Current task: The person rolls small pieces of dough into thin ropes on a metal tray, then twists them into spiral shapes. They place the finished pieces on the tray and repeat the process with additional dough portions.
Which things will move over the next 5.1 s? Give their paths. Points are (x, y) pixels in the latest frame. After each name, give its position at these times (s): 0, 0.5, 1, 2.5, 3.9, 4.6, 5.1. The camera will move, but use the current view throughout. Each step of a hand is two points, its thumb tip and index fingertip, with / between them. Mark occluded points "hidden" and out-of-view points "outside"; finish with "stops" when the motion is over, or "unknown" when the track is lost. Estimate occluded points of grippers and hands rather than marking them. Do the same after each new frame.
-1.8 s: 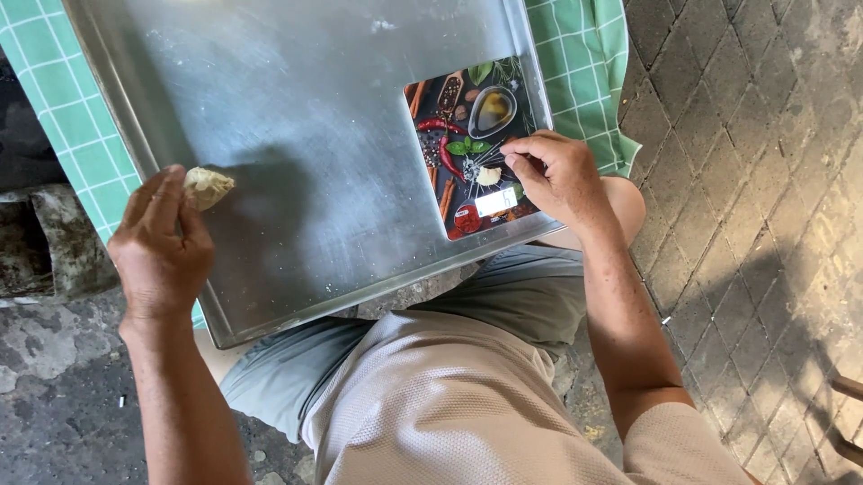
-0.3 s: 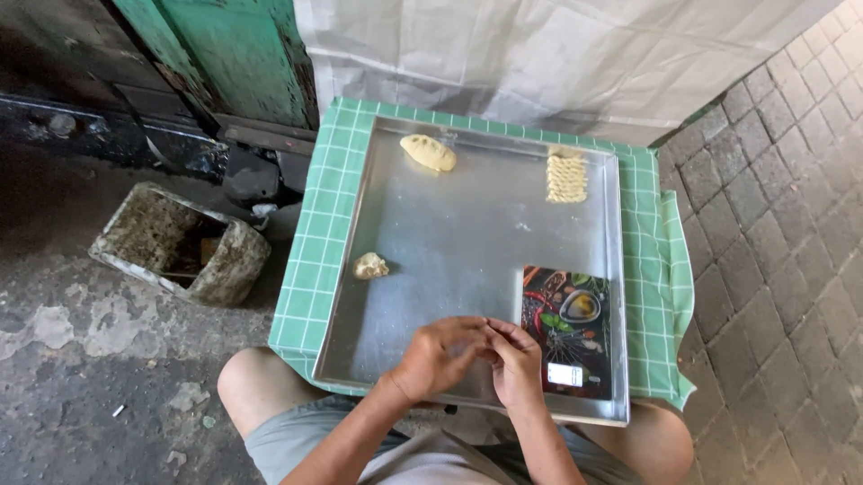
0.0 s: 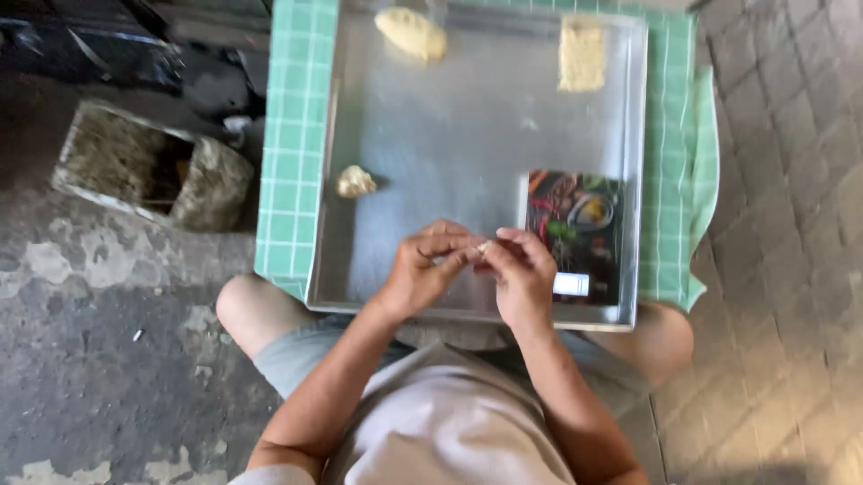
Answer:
left hand: (477, 251)/(479, 245) (470, 252)/(475, 238) (473, 257)/(476, 242) (478, 256)/(481, 244) (474, 262)/(474, 245) (477, 262)/(479, 249) (476, 259)/(487, 228)
right hand: (490, 247)/(497, 232) (486, 258)/(472, 258) (486, 255)/(476, 240) (483, 254)/(482, 242) (483, 260)/(481, 242) (485, 258)/(468, 269) (482, 255)/(470, 255)

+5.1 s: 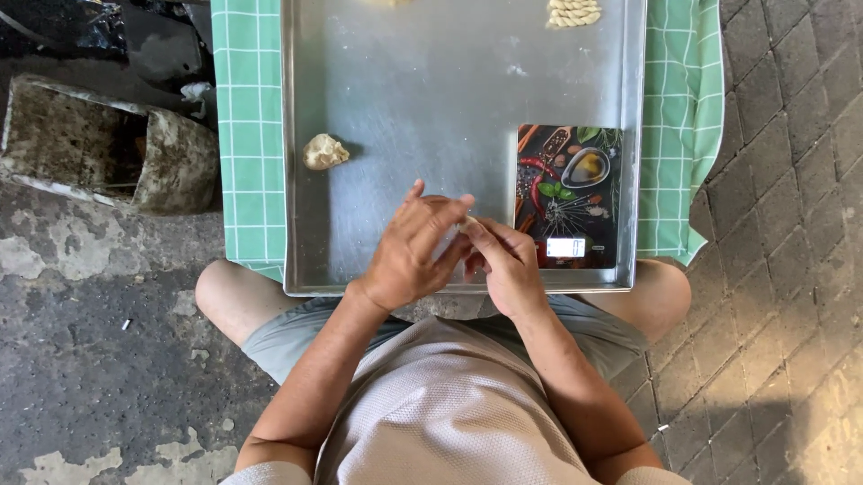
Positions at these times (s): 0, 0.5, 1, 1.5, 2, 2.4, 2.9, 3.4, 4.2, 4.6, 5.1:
small pale dough piece: (465, 220) (469, 237) (476, 257) (461, 238) (467, 240) (470, 246) (464, 243) (466, 232) (465, 258) (463, 244) (471, 238)
left hand: (465, 234)/(475, 200) (468, 245)/(464, 228) (471, 255)/(475, 250) (454, 241)/(457, 235) (466, 249)/(467, 229) (465, 250)/(467, 240) (460, 245)/(465, 232) (460, 243)/(462, 236) (459, 261)/(460, 243) (457, 244)/(461, 233) (464, 249)/(462, 224)
right hand: (472, 228)/(459, 229) (472, 240)/(475, 229) (485, 251)/(480, 247) (474, 238)/(452, 251) (476, 239)/(463, 220) (483, 246)/(473, 238) (479, 235)/(457, 251) (468, 242)/(470, 220) (474, 256)/(467, 255) (476, 240)/(457, 255) (476, 241)/(463, 241)

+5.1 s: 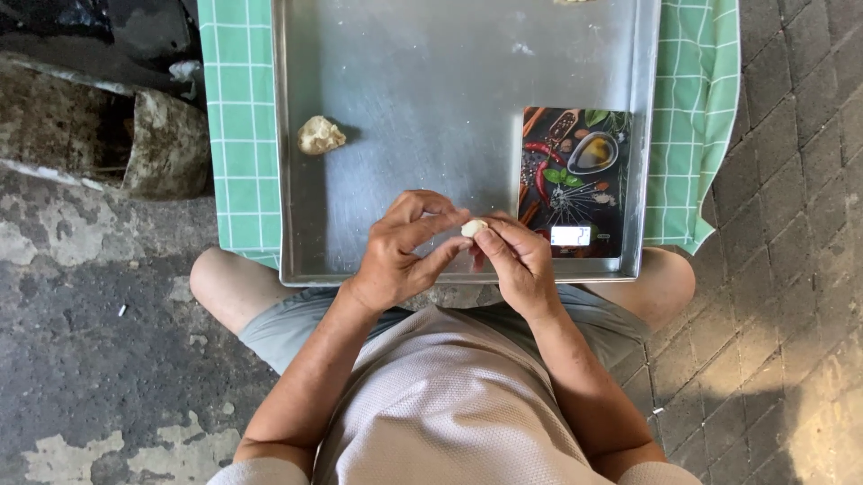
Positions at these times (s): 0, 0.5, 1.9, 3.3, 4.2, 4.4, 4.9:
right hand: (479, 230)/(465, 230) (484, 236)/(484, 223) (481, 233)/(477, 223) (473, 229)/(462, 217) (478, 226)/(462, 242) (481, 223)/(455, 237) (478, 225)/(457, 223)

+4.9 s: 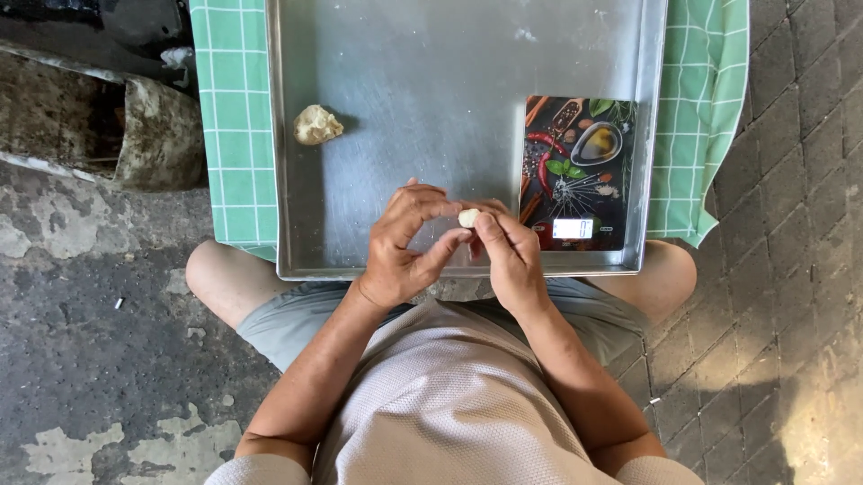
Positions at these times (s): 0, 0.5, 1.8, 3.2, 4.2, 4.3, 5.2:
small pale dough piece: (469, 217) (469, 224) hidden hidden hidden hidden (462, 260)
left hand: (467, 231)/(461, 213) (468, 231)/(470, 219) (362, 206)/(453, 111) (384, 182)/(467, 122) (359, 186)/(458, 110) (382, 189)/(447, 126) (357, 197)/(473, 120)
right hand: (480, 217)/(458, 215) (482, 223)/(475, 214) (437, 332)/(437, 175) (411, 371)/(397, 244) (439, 333)/(437, 174) (417, 363)/(394, 185) (440, 340)/(449, 190)

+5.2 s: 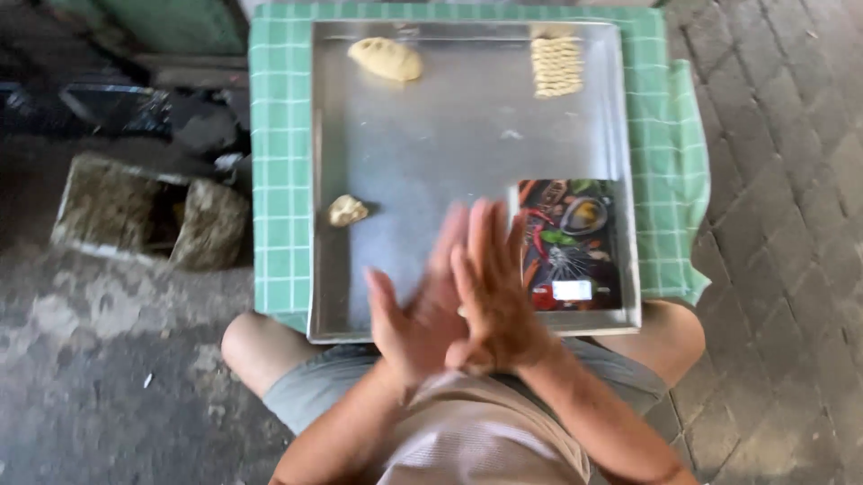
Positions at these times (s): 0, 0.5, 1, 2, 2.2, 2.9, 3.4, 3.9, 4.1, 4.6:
left hand: (378, 264)/(468, 204) (380, 263)/(457, 205) (389, 270)/(460, 224) (382, 258)/(473, 212) (365, 254)/(476, 209) (376, 241)/(450, 201) (410, 265)/(463, 209) (412, 281)/(448, 183) (440, 341)/(475, 219) (430, 264)/(447, 166)
right hand: (447, 380)/(447, 254) (431, 411)/(412, 286) (434, 395)/(422, 276) (434, 384)/(437, 268) (426, 383)/(414, 273) (401, 411)/(387, 292) (440, 350)/(446, 237) (491, 366)/(501, 247) (528, 312)/(538, 189) (510, 338)/(505, 220)

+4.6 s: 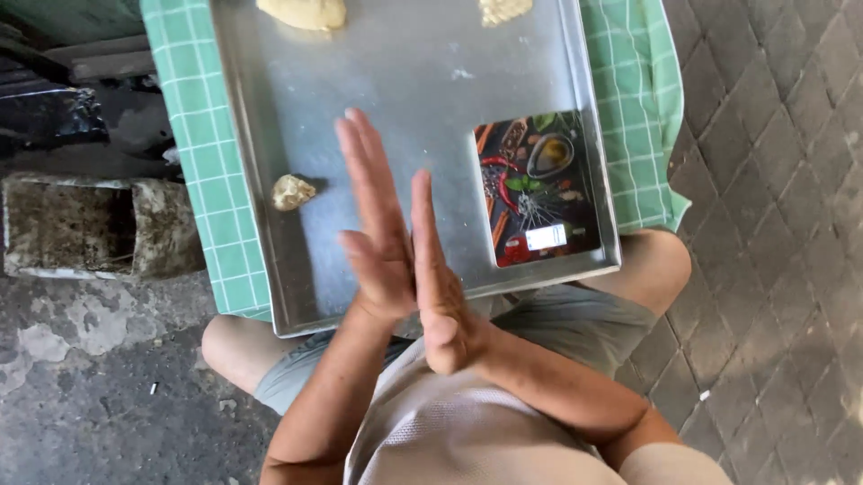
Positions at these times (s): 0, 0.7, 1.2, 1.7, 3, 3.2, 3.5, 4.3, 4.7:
left hand: (350, 255)/(360, 133) (351, 248)/(377, 154) (358, 245)/(432, 199) (367, 232)/(443, 192) (356, 236)/(429, 196) (363, 299)/(366, 249) (370, 237)/(433, 194) (350, 231)/(415, 184) (341, 226)/(416, 186)
right hand: (454, 323)/(436, 187) (431, 337)/(423, 195) (371, 283)/(377, 189) (391, 306)/(373, 206) (396, 299)/(387, 204) (372, 326)/(361, 236) (363, 403)/(324, 310) (368, 278)/(373, 221) (381, 375)/(355, 270)

